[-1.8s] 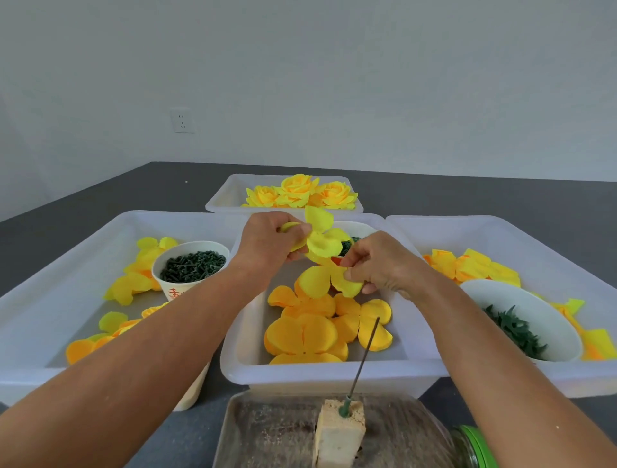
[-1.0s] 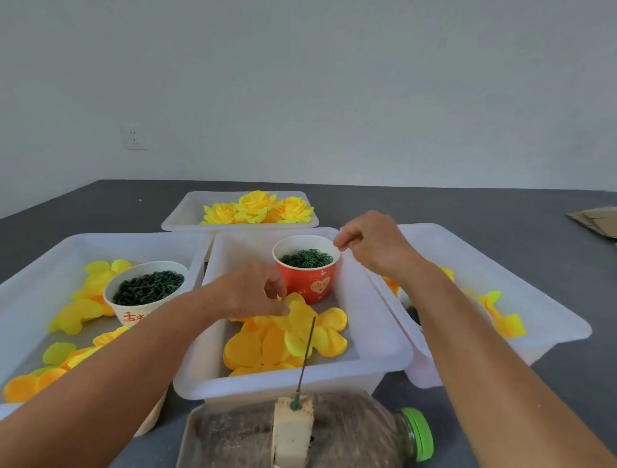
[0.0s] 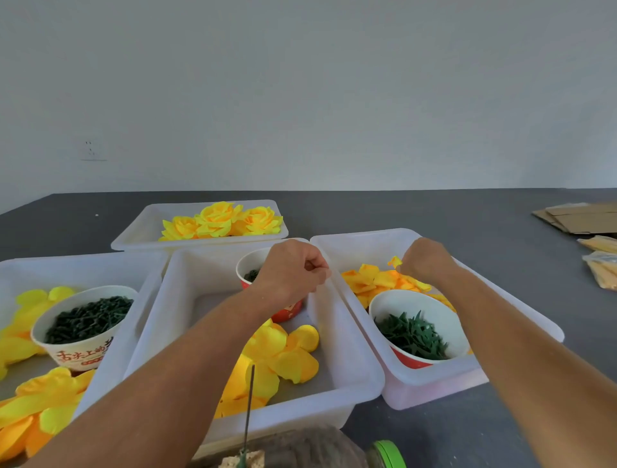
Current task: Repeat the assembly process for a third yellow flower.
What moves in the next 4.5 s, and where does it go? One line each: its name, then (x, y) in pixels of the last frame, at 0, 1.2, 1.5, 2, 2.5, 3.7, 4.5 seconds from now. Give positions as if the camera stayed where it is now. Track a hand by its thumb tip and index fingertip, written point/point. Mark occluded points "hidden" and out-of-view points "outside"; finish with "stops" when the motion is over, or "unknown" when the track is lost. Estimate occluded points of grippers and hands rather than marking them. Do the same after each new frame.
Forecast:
stack of yellow pointed petals: (395, 273) (319, 259) (322, 261) (321, 255) (319, 251) (318, 245) (323, 254)
yellow pointed petal layer: hidden hidden hidden hidden (341, 232) (371, 255) (370, 266)
left hand: (323, 268)/(327, 273) (318, 246)/(304, 243) (323, 249)/(315, 242) (317, 248)/(311, 237) (319, 252)/(301, 246) (312, 238)/(305, 232) (316, 241)/(315, 237)
right hand: (401, 261)/(414, 266) (321, 243)/(320, 246) (318, 246)/(328, 255) (325, 241)/(322, 245) (340, 227)/(331, 232) (384, 238)/(390, 245) (380, 253)/(388, 245)

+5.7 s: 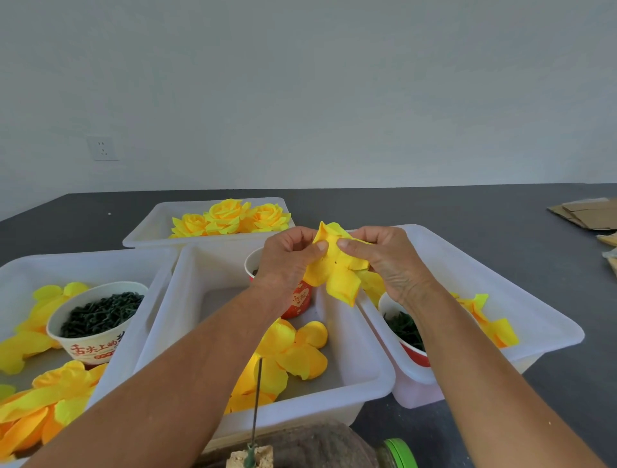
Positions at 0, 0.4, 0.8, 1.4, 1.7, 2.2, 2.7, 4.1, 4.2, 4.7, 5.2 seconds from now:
stack of yellow pointed petals: (335, 261) (337, 258) (331, 237) (327, 235) (336, 241) (337, 250) (336, 252) (318, 237) (320, 237) (324, 242) (334, 245)
yellow pointed petal layer: hidden hidden (371, 251) (389, 245) (371, 282) (371, 282) (371, 282) (371, 282) (371, 282) hidden hidden
yellow pointed petal layer: hidden hidden hidden hidden hidden hidden hidden (376, 256) (378, 258) (375, 278) (375, 278)
left hand: (325, 244)/(327, 240) (338, 252)/(327, 248) (326, 236)/(317, 236) (316, 232)/(320, 228) (325, 237)/(333, 233) (331, 246)/(329, 241) (340, 248)/(332, 227) (304, 227)/(309, 222) (305, 227)/(310, 222) (316, 230)/(311, 238) (327, 233)/(330, 235)
right hand: (336, 243)/(339, 244) (343, 232)/(348, 242) (375, 236)/(375, 239) (415, 235)/(412, 250) (382, 223)/(391, 224) (334, 239)/(336, 242) (334, 240)/(352, 254) (390, 249)/(385, 255) (384, 249)/(397, 237) (397, 254)/(412, 247) (336, 247)/(340, 237)

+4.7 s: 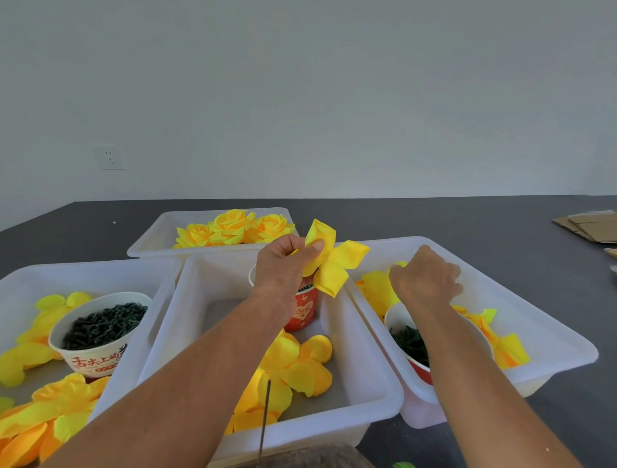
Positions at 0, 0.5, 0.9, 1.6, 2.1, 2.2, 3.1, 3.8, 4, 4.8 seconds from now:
stack of yellow pointed petals: (330, 256) (340, 258) (390, 237) (374, 296) stops
small green plastic connector: hidden hidden hidden hidden hidden hidden hidden (152, 245) (152, 235) (234, 251)
left hand: (322, 243)/(316, 250) (332, 246)/(336, 248) (332, 244)/(337, 233) (237, 201)/(249, 216) (117, 326)/(114, 319) (107, 322)/(110, 316) (113, 316)/(116, 320) (151, 254)/(150, 244) (155, 251)/(155, 235) (251, 271)/(236, 264)
right hand: (403, 267)/(417, 260) (342, 260)/(345, 250) (392, 244)/(402, 240) (333, 247)/(326, 256) (261, 281)/(252, 295) (261, 283)/(252, 295) (263, 286)/(255, 295) (274, 244)/(263, 250) (238, 243)/(228, 248) (238, 240)/(226, 259)

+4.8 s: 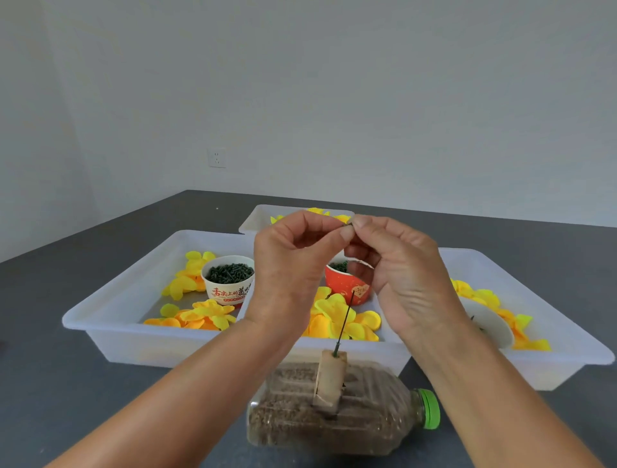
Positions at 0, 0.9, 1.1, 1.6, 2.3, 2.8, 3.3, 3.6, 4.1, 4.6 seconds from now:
small green plastic connector: (349, 224) (368, 268) (359, 276) (356, 281) (354, 283) (342, 327) (337, 342) stops
yellow-green four-lobed petal layer: (212, 311) (212, 311) (212, 311) (212, 311) (212, 311) (212, 311) (212, 311) (212, 311) (219, 306) (226, 266)
left hand: (356, 233)/(347, 230) (361, 304)/(360, 293) (359, 303)/(356, 304) (362, 303)/(357, 305) (360, 303)/(357, 307) (326, 320)/(338, 312) (345, 322)/(345, 326) (234, 286)/(241, 285) (205, 309)/(199, 316) (226, 268)/(226, 276)
right hand: (350, 220)/(348, 226) (370, 265)/(360, 269) (361, 277)/(355, 279) (356, 289)/(344, 282) (352, 291)/(345, 290) (333, 332)/(337, 334) (333, 338)/(333, 342) (333, 340)/(338, 345) (332, 340)/(332, 338) (330, 340)/(333, 341)

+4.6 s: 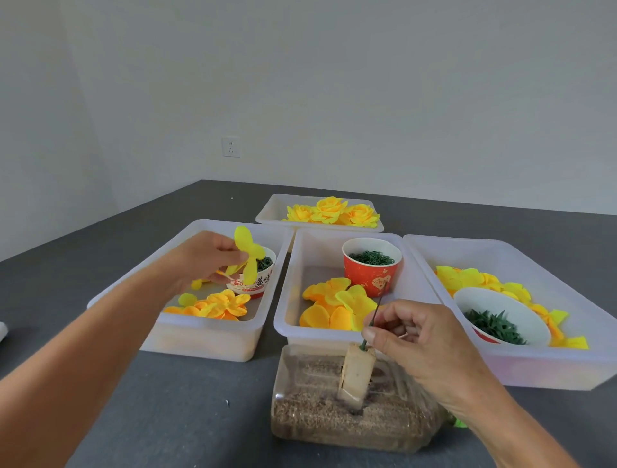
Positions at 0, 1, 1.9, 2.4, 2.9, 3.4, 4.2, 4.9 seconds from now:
yellow-green four-lobed petal layer: (247, 256) (388, 218) (413, 246) (404, 285) (394, 289) (389, 273) (385, 279) (382, 306)
left hand: (247, 258)/(247, 266) (364, 248)/(373, 224) (373, 239)/(389, 223) (375, 272)/(382, 260) (370, 280)/(377, 270) (388, 297)/(369, 251) (386, 301)/(372, 256) (363, 285)/(367, 289)
right hand: (358, 334)/(362, 335) (368, 240)/(375, 209) (400, 252)/(395, 236) (394, 287)/(388, 263) (387, 286)/(382, 280) (386, 281)/(385, 287) (390, 289)/(379, 285) (402, 300)/(390, 291)

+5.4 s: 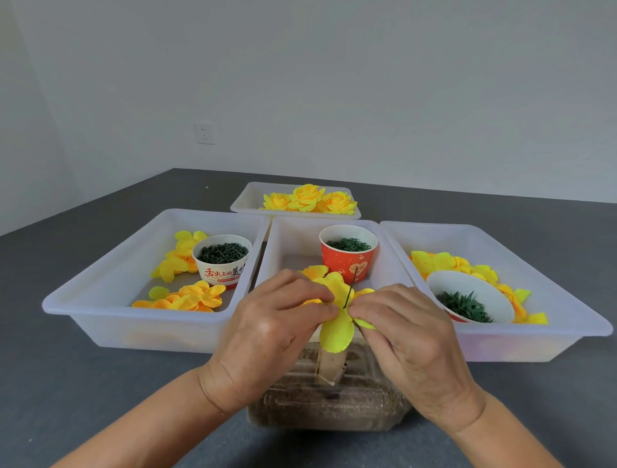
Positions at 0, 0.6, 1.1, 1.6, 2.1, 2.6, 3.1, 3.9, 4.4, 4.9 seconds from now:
yellow-green four-lobed petal layer: (341, 316) (341, 320) (337, 330) (339, 331) stops
small green plastic connector: hidden hidden hidden hidden hidden hidden hidden (351, 247) (346, 221) (349, 227)
left hand: (325, 304)/(334, 305) (334, 298)/(341, 306) (332, 313)/(338, 322) (334, 296)/(338, 293) (345, 325)/(344, 322) (336, 241)/(338, 250) (326, 253)/(328, 260) (337, 256)/(340, 265) (332, 235)/(337, 242) (345, 228)/(348, 223)
right hand: (362, 307)/(354, 309) (355, 317)/(351, 312) (357, 325)/(348, 325) (362, 306)/(356, 309) (340, 324)/(342, 323) (353, 239)/(351, 239) (353, 243)/(350, 243) (351, 249)/(347, 240) (347, 225)/(345, 216) (347, 224)/(350, 223)

